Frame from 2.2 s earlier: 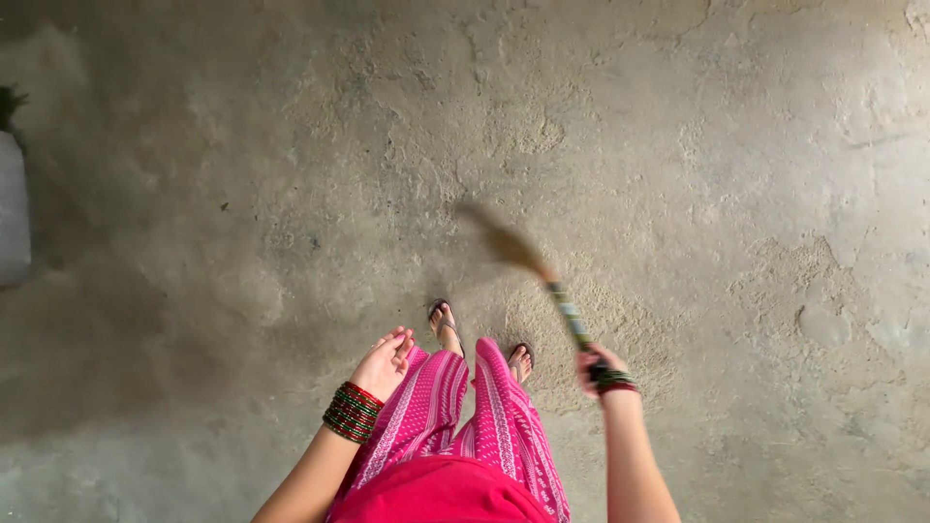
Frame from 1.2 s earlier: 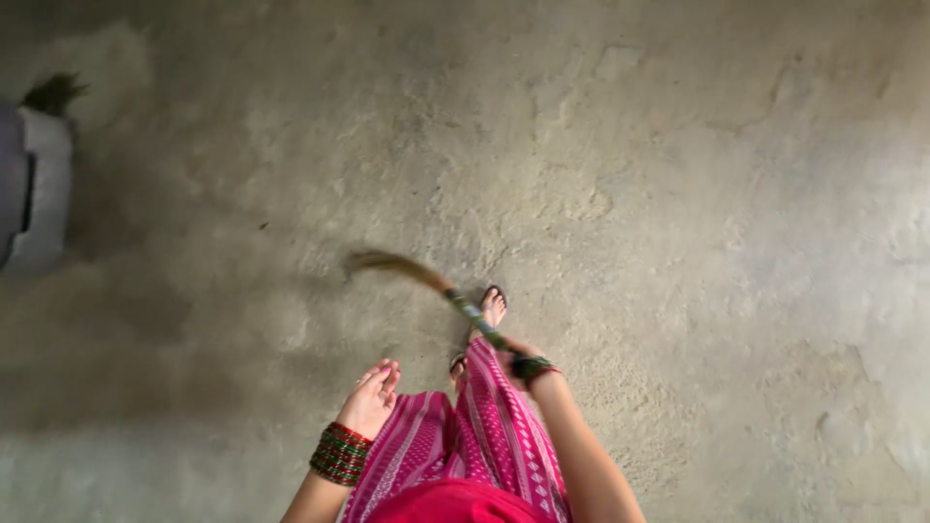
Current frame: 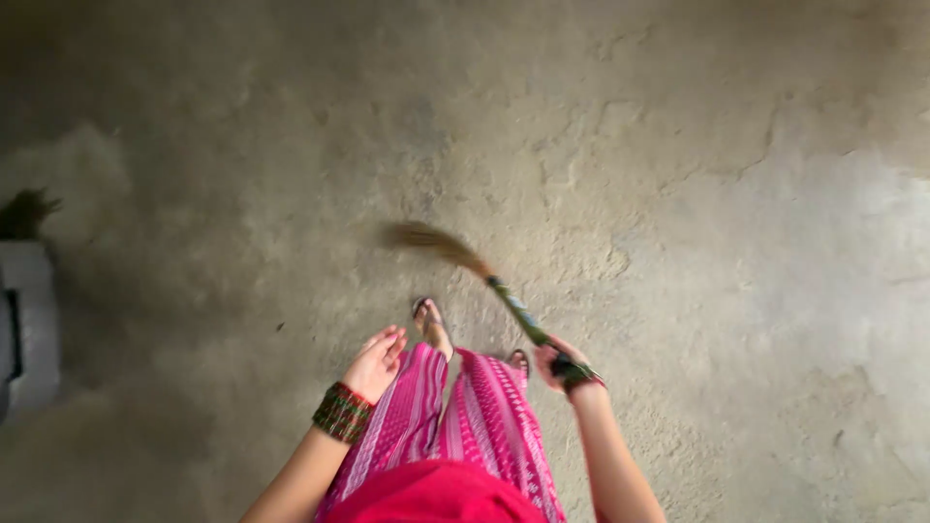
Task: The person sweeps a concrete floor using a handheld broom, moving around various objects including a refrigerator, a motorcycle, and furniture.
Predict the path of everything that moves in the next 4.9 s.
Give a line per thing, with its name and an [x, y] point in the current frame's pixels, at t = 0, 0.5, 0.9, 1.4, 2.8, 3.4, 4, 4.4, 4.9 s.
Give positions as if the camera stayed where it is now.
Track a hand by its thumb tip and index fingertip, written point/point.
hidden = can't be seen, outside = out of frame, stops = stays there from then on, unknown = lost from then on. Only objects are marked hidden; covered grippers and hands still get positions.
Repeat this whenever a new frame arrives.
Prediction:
grass broom with green handle: [490, 279] [582, 208] [433, 190] [653, 161] outside [678, 10] outside outside outside
left hand: [391, 340]/[393, 330] [370, 292]/[371, 283] [373, 243]/[376, 236] [374, 173]/[379, 169] [297, 19]/[303, 19] outside outside outside outside
right hand: [548, 330]/[543, 343] [518, 294]/[525, 304] [482, 234]/[481, 246] [550, 192]/[552, 200] [399, 42]/[396, 51] [584, 3]/[577, 12] outside outside outside

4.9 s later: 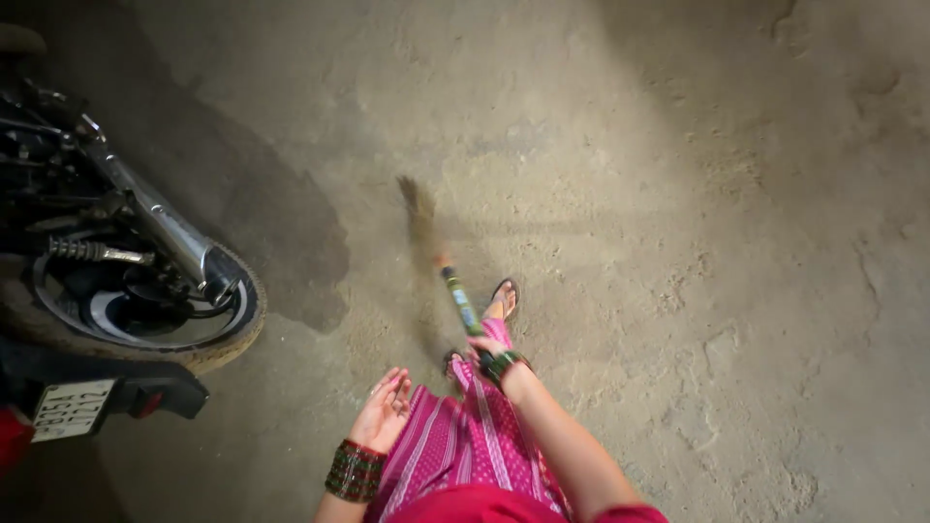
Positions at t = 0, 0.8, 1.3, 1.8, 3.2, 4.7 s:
grass broom with green handle: [448, 272] [652, 198] [472, 131] [703, 133] outside outside
left hand: [394, 381]/[396, 369] [432, 236]/[435, 229] [402, 143]/[407, 140] [397, 65]/[405, 66] outside outside
right hand: [468, 335]/[473, 344] [552, 247]/[559, 255] [492, 179]/[494, 191] [581, 144]/[581, 150] [535, 4]/[535, 12] outside

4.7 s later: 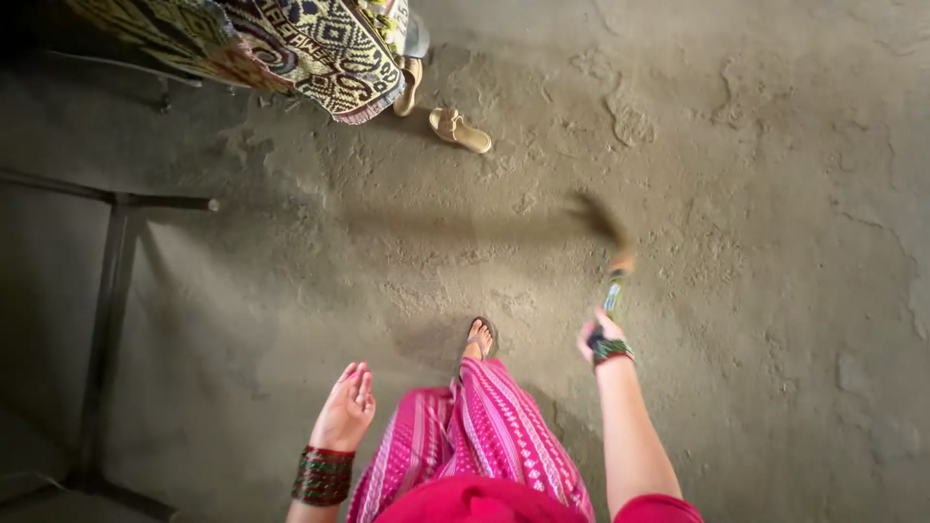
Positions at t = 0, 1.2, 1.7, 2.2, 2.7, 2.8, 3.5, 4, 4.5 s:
grass broom with green handle: [618, 273] [546, 183] [413, 207] [630, 131] [536, 118] [578, 91] [463, 39] outside [512, 43]
left hand: [353, 380]/[356, 366] [307, 211]/[319, 208] [373, 192]/[380, 189] [406, 167]/[411, 166] [408, 119]/[415, 120] [411, 109]/[419, 110] [427, 55]/[434, 58] [434, 37]/[437, 42] [458, 21]/[463, 28]
right hand: [594, 308]/[592, 316] [481, 239]/[479, 248] [448, 238]/[442, 249] [544, 194]/[548, 199] [555, 157]/[553, 166] [598, 134]/[585, 141] [491, 95]/[495, 101] [614, 39]/[611, 50] [534, 83]/[533, 90]

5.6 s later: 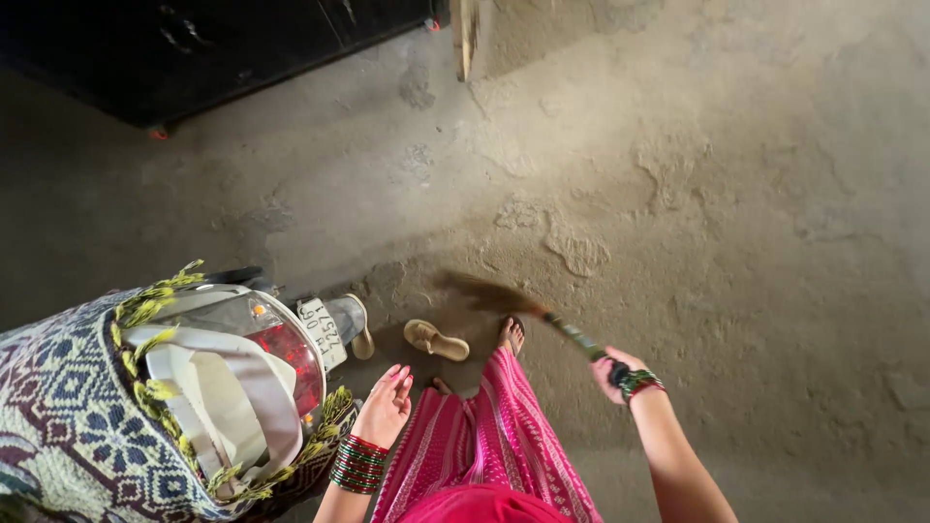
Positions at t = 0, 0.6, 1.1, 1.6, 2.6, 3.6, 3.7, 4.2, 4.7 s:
grass broom with green handle: [548, 317] [433, 300] [527, 229] [574, 140] [57, 183] outside outside outside outside
left hand: [393, 378]/[398, 366] [390, 367]/[396, 350] [424, 314]/[424, 301] [458, 241]/[457, 233] [138, 158]/[147, 158] outside outside outside outside
right hand: [601, 346]/[588, 362] [473, 358]/[477, 365] [577, 250]/[565, 269] [590, 186]/[593, 195] [88, 132]/[103, 151] outside outside outside outside

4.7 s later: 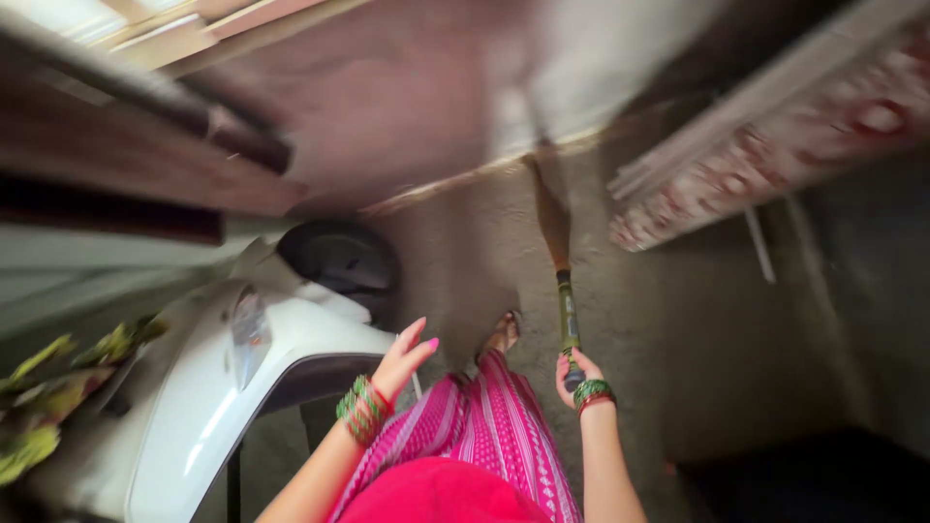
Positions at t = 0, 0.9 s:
grass broom with green handle: [562, 275] [557, 213]
left hand: [432, 346]/[424, 320] [555, 259]/[568, 258]
right hand: [571, 345]/[561, 351] [536, 288]/[526, 286]

